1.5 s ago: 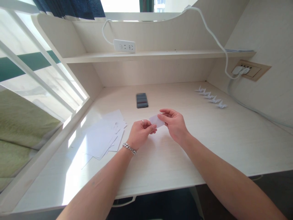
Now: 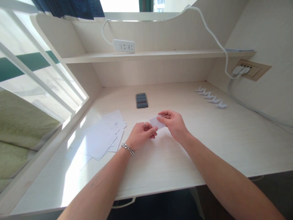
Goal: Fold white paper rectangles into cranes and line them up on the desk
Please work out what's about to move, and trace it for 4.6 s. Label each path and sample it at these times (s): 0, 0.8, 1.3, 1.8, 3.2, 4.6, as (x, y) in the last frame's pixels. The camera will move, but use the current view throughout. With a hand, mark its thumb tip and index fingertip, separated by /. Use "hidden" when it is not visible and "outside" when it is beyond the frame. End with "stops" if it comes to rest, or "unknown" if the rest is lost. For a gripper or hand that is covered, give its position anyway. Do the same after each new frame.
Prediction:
small folded white paper: (157, 123) (153, 116) (154, 116) (159, 115) (154, 122) (154, 126)
left hand: (158, 128)/(153, 134) (155, 122)/(150, 128) (154, 122)/(150, 129) (155, 125)/(153, 130) (156, 125)/(152, 128) (153, 124)/(151, 124)
right hand: (157, 117)/(159, 115) (153, 123)/(156, 115) (161, 114)/(167, 110) (156, 119)/(159, 118) (153, 119)/(157, 122) (153, 121)/(154, 123)

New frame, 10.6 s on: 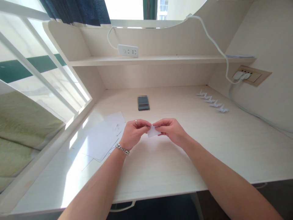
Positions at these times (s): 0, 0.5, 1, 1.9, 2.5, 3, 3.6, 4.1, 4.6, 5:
right hand: (156, 128)/(153, 126) (154, 129)/(154, 128) (154, 128)/(154, 127) (154, 128)/(153, 128) (153, 128)/(153, 130) (153, 131)/(153, 130) (153, 129)/(154, 133) stops

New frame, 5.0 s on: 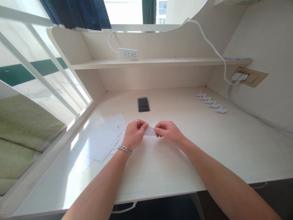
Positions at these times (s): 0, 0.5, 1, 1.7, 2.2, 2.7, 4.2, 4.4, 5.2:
small folded white paper: (150, 131) (151, 132) (152, 129) (157, 133) (155, 134) (148, 132) stops
left hand: (148, 124)/(147, 127) (151, 126)/(150, 129) (149, 123)/(148, 126) (149, 131)/(150, 135) (153, 130)/(154, 134) (149, 128)/(149, 130) stops
right hand: (155, 130)/(156, 132) (157, 131)/(156, 134) (156, 125)/(156, 128) (160, 126)/(160, 129) (156, 128)/(156, 131) (150, 106)/(148, 105) (147, 100)/(145, 104) stops

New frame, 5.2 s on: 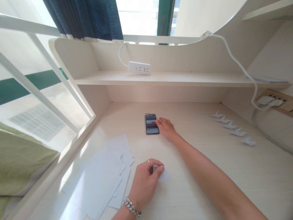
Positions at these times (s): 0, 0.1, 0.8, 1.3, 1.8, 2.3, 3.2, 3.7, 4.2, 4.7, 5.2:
small folded white paper: (161, 174) (161, 173) (161, 173) (161, 170) (165, 175) (165, 176) (168, 171) (171, 175) (170, 179) stops
left hand: (162, 167)/(162, 169) (162, 167)/(163, 169) (162, 166)/(162, 168) (162, 162)/(158, 160) (166, 166)/(162, 166) (164, 165)/(161, 166) (175, 176)/(168, 168) (175, 178)/(170, 172) (175, 179)/(170, 172) (175, 178)/(171, 170) (175, 179)/(170, 175)
right hand: (157, 120)/(154, 122) (155, 120)/(152, 121) (159, 118)/(155, 121) (163, 166)/(166, 173) (170, 173)/(172, 178) (175, 177)/(174, 181) (172, 170)/(171, 169) (175, 175)/(175, 172) (175, 177)/(175, 172) (175, 175)/(173, 170) (176, 178)/(173, 172)

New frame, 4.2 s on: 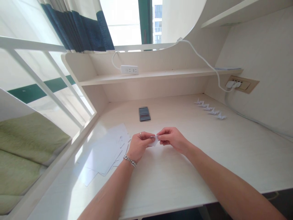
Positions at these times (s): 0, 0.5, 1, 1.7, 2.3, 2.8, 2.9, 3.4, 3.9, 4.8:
left hand: (157, 139)/(155, 137) (157, 139)/(156, 136) (157, 139)/(154, 138) (156, 138)/(156, 136) (156, 138)/(156, 137) (156, 139)/(156, 139) (157, 139)/(157, 140) (155, 138)/(156, 136) (157, 136)/(156, 136) (153, 134)/(152, 130)

